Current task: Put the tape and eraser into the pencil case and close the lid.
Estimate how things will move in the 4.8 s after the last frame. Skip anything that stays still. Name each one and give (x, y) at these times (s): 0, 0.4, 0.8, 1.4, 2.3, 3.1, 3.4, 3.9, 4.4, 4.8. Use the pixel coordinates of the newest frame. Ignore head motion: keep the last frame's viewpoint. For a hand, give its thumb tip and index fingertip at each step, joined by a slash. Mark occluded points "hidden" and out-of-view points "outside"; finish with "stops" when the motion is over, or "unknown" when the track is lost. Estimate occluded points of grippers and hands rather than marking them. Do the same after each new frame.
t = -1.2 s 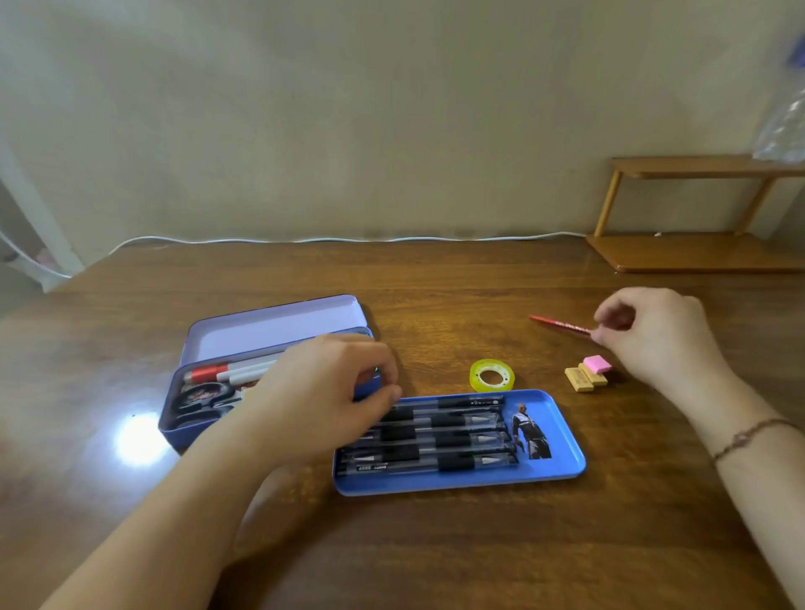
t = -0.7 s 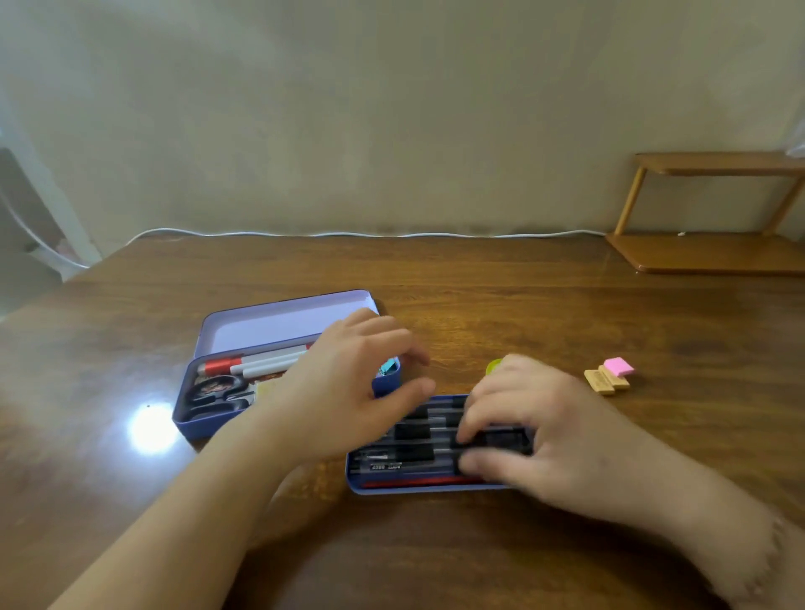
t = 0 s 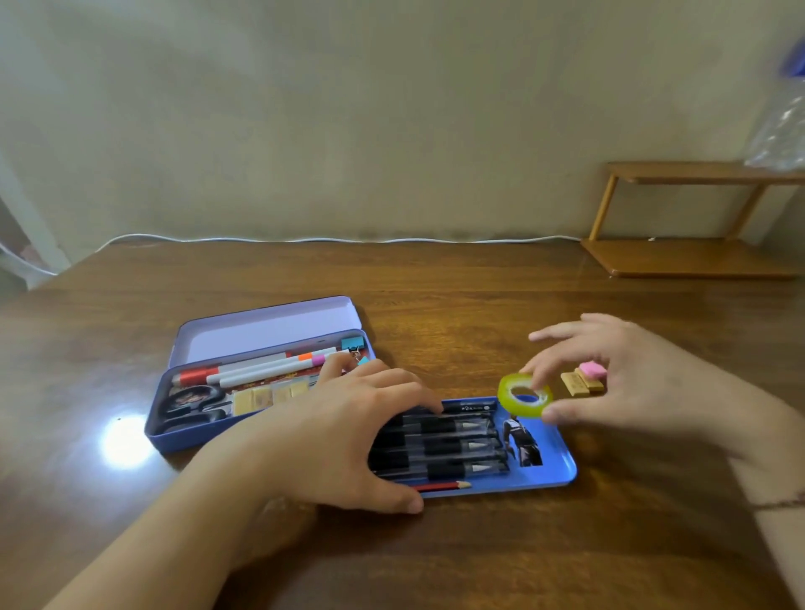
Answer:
yellow-green tape roll: (525, 395) (514, 417) stops
yellow eraser: (574, 384) (574, 384) (561, 381) (519, 446) (516, 450) (516, 450) (516, 450) (516, 450) (516, 454) (511, 448)
yellow eraser: (590, 381) (590, 381) (590, 381) hidden hidden (544, 439) (542, 457) hidden hidden hidden
right hand: (538, 419)/(522, 386) (549, 412)/(529, 388) (562, 397)/(539, 381) (518, 474)/(515, 444) (525, 450)/(518, 416) (545, 466)/(523, 427) (545, 485)/(519, 441) (541, 481)/(516, 465) (526, 466)/(513, 446) (510, 472)/(516, 435)

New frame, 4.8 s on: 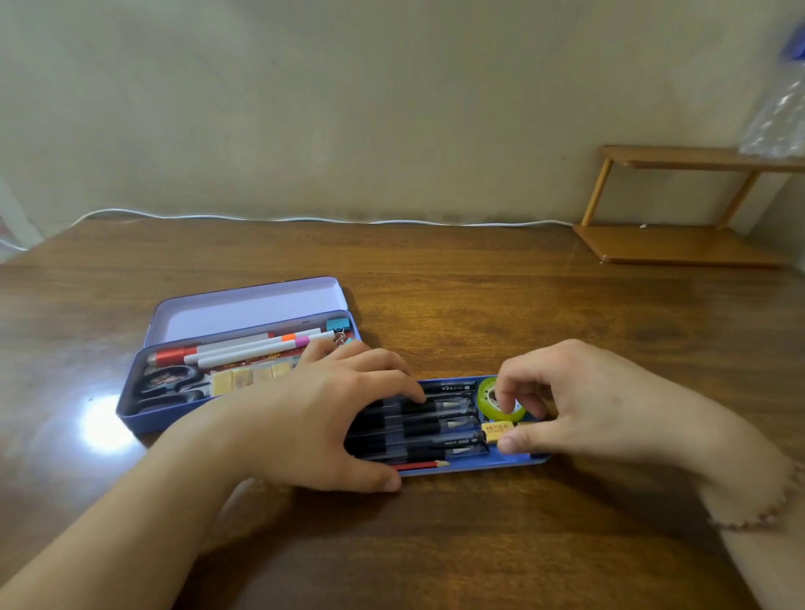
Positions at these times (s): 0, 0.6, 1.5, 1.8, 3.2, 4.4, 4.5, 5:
red pencil: (415, 465) (415, 465) (415, 465) (415, 465) (256, 431) (235, 447) (235, 447) hidden
yellow-green tape roll: (499, 399) (499, 399) (499, 399) (499, 399) (393, 352) (362, 365) (362, 365) hidden
yellow eraser: (497, 430) (496, 432) (496, 432) (496, 432) (390, 382) (360, 393) (360, 393) hidden
yellow eraser: hidden (531, 438) (531, 438) (531, 438) (421, 380) (395, 396) stops
pink eraser: hidden (545, 380) (505, 451) (508, 451) (395, 398) (374, 407) stops
blue inner tray with black pens: (436, 425) (436, 425) (436, 425) (437, 427) (277, 395) (213, 420) (225, 437) (225, 437)
blue tin pencil case with hinged lid: (239, 356) (239, 356) (239, 356) (239, 356) (262, 393) (275, 392) (283, 390) (281, 408)
left hand: (411, 487)/(435, 394) (410, 484)/(433, 390) (409, 481)/(433, 391) (407, 487)/(431, 388) (187, 492)/(155, 319) (182, 456)/(189, 354) (148, 370)/(164, 327) (39, 308)/(133, 321)
right hand: (494, 455)/(502, 417) (540, 391)/(533, 372) (510, 467)/(497, 453) (501, 502)/(443, 363) (360, 436)/(343, 278) (334, 429)/(338, 301) (367, 330)/(372, 264) (434, 264)/(392, 300)

